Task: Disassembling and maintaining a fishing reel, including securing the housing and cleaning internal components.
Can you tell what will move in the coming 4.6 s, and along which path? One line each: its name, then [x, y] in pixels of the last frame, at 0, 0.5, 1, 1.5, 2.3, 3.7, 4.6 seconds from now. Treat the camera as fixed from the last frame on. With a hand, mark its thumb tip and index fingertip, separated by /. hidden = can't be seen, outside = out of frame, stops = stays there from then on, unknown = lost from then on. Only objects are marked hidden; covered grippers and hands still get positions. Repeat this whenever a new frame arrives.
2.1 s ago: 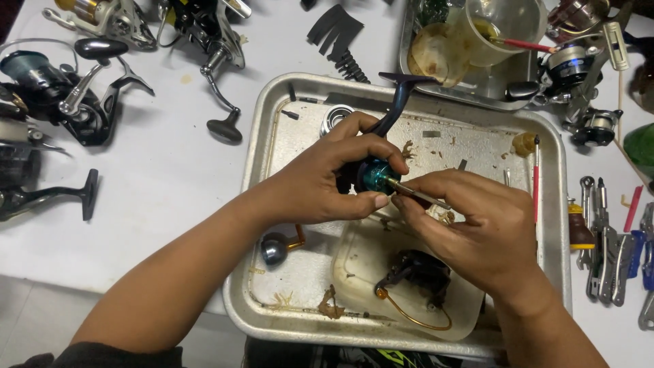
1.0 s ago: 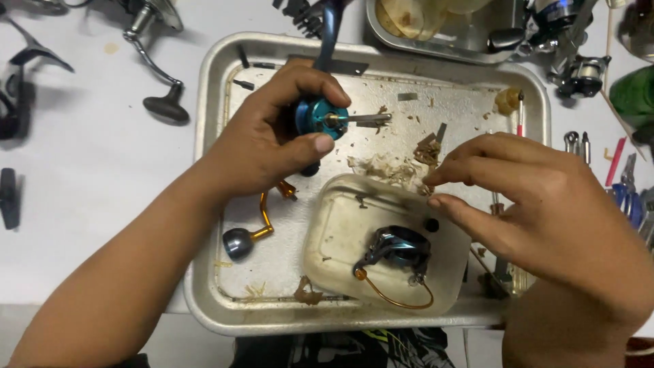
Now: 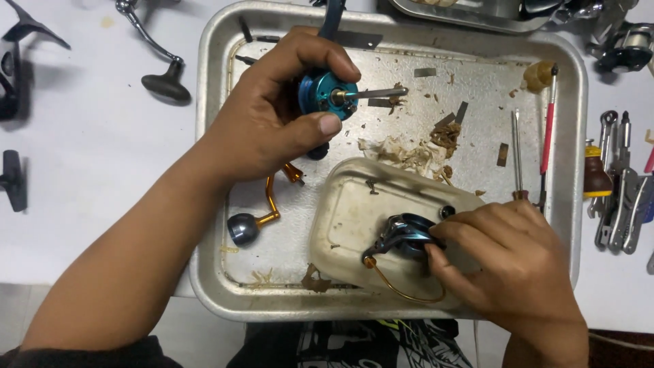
blue and teal fishing reel body: [325, 90] [323, 91] [321, 90] [320, 93] [325, 93] [345, 127] [354, 155]
reel rotor with gold bail wire: [407, 240] [465, 215] [480, 221] [424, 236] [401, 242] stops
left hand: [335, 121]/[349, 76] [335, 122]/[347, 78] [333, 120]/[346, 76] [336, 124]/[351, 81] [342, 121]/[352, 78] [353, 159]/[381, 116] [359, 194]/[384, 150]
right hand: [429, 240]/[439, 234] [495, 233]/[516, 213] [517, 238]/[532, 221] [457, 246]/[461, 241] [382, 199]/[381, 178] [442, 180]/[453, 174] [386, 163]/[390, 154]

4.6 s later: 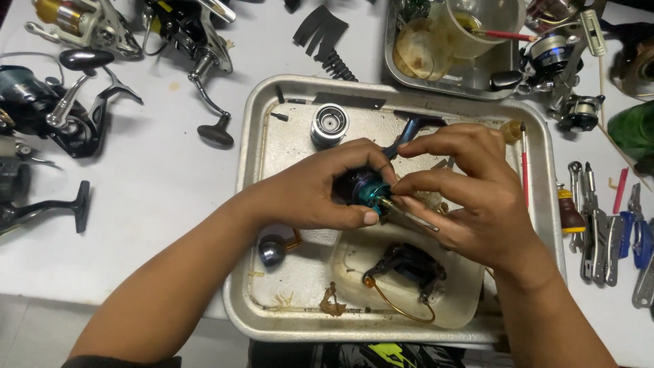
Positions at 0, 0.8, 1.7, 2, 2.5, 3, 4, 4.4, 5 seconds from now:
blue and teal fishing reel body: [370, 187] [366, 187] [366, 171] [363, 166] [358, 162] [359, 162] [352, 157] [347, 147] [342, 141]
reel rotor with gold bail wire: [409, 270] [409, 270] [409, 270] [409, 270] [425, 236] [430, 242] [517, 240] [579, 238] [527, 255]
left hand: [374, 217]/[392, 184] [375, 216]/[390, 186] [367, 198]/[380, 167] [367, 192]/[377, 162] [364, 185]/[370, 153] [365, 183]/[374, 154] [361, 178]/[369, 150] [351, 169]/[357, 139] [344, 163]/[348, 133]
right hand: [395, 193]/[398, 186] [387, 191]/[399, 178] [506, 232]/[506, 192] [422, 298]/[428, 260] [443, 249]/[455, 235] [453, 247]/[453, 234] [547, 237]/[546, 237] [619, 239]/[622, 221] [564, 259]/[595, 246]

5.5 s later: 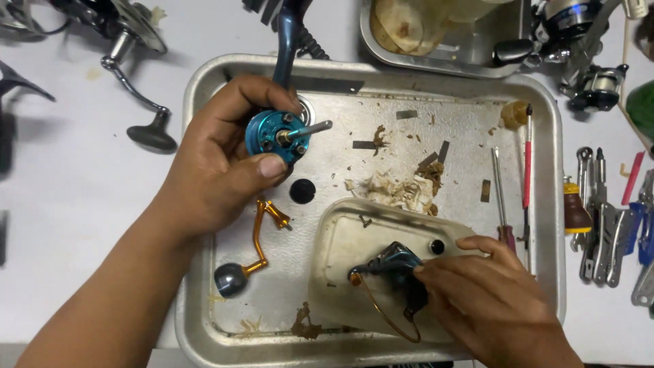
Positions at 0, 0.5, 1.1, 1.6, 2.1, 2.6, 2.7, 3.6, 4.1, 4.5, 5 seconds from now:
blue and teal fishing reel body: [276, 131] [256, 114] [232, 94] [230, 87] [232, 88] [249, 100] [257, 106] [321, 156] [393, 164] [388, 171] [388, 171]
reel rotor with gold bail wire: [396, 276] [399, 274] [433, 264] [482, 244] [532, 224] [391, 296] stops
translucent plastic tub: [393, 271] [393, 271] [434, 263] [481, 235] [528, 206] [388, 298] stops
left hand: [281, 163]/[292, 110] [263, 148]/[268, 95] [245, 121]/[249, 74] [236, 112]/[238, 60] [235, 110]/[240, 60] [258, 125]/[258, 75] [268, 132]/[268, 81] [342, 192]/[362, 135] [417, 205]/[422, 157] [411, 212]/[422, 165] [409, 211]/[416, 165]
right hand: [427, 290]/[420, 272] [466, 245]/[471, 202] [512, 235]/[503, 209] unknown

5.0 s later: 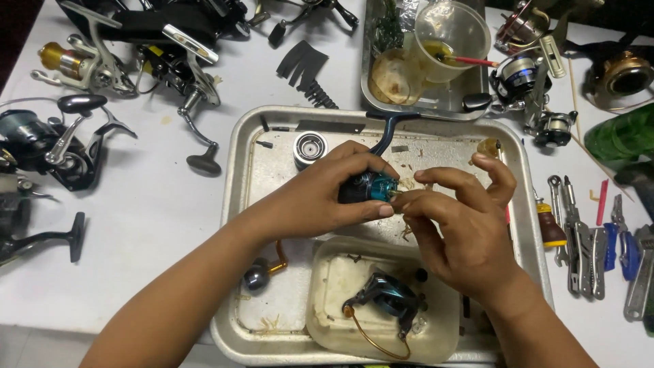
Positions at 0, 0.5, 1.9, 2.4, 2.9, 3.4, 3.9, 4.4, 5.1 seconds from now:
blue and teal fishing reel body: [372, 184] [371, 187] [368, 188] [366, 185] [347, 149] [331, 125] [325, 121] [316, 113] [319, 119]
crumpled stained tissue: [407, 190] [407, 190] [407, 190] [407, 190] [407, 190] [407, 190] [420, 156] [468, 139] outside
left hand: [387, 210]/[394, 181] [387, 214]/[395, 183] [385, 219]/[393, 185] [381, 211]/[389, 183] [356, 168]/[359, 142] [339, 140]/[341, 117] [332, 138]/[340, 112] [309, 119]/[330, 101] [316, 129]/[326, 111]
right hand: [412, 204]/[413, 215] [421, 199]/[422, 203] [392, 199]/[400, 200] [430, 195]/[443, 176] [615, 219]/[596, 243] [460, 213]/[457, 176] [436, 165]/[434, 165] [475, 147]/[472, 128] outside/[629, 137]

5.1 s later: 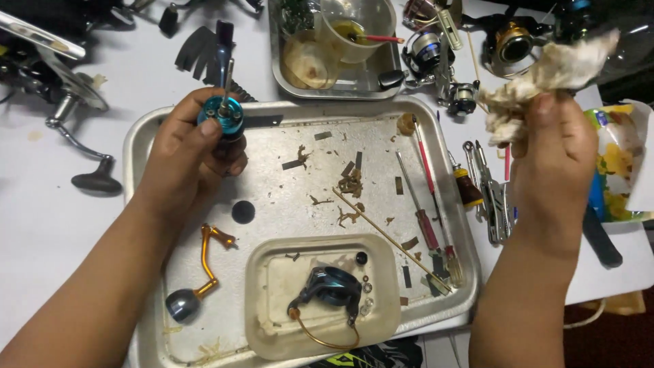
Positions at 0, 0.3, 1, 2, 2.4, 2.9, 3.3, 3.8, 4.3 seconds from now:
blue and teal fishing reel body: [222, 114] [223, 117] [199, 95] [152, 118] [140, 113] [197, 138] [230, 145] [243, 157] [251, 167]
crumpled stained tissue: [542, 84] [495, 144] [471, 155] [473, 165] stops
silver multitool with screwdriver bit: [494, 196] [494, 196] [494, 196] [494, 196] [494, 196] [494, 196] [532, 185] [516, 188] [353, 238]
left hand: [217, 127]/[230, 104] [217, 128]/[230, 106] [197, 108]/[205, 81] [157, 139]/[164, 97] [142, 136]/[146, 96] [213, 160]/[216, 123] [250, 170]/[259, 133] [262, 180]/[275, 146] [277, 197]/[281, 161]
right hand: [541, 102]/[516, 100] [506, 149]/[519, 141] [490, 168]/[491, 158] [445, 264]/[456, 257] [536, 232]/[540, 215] [490, 214]/[513, 198] [538, 206]/[545, 195] [531, 223]/[535, 228] [445, 281]/[415, 228]

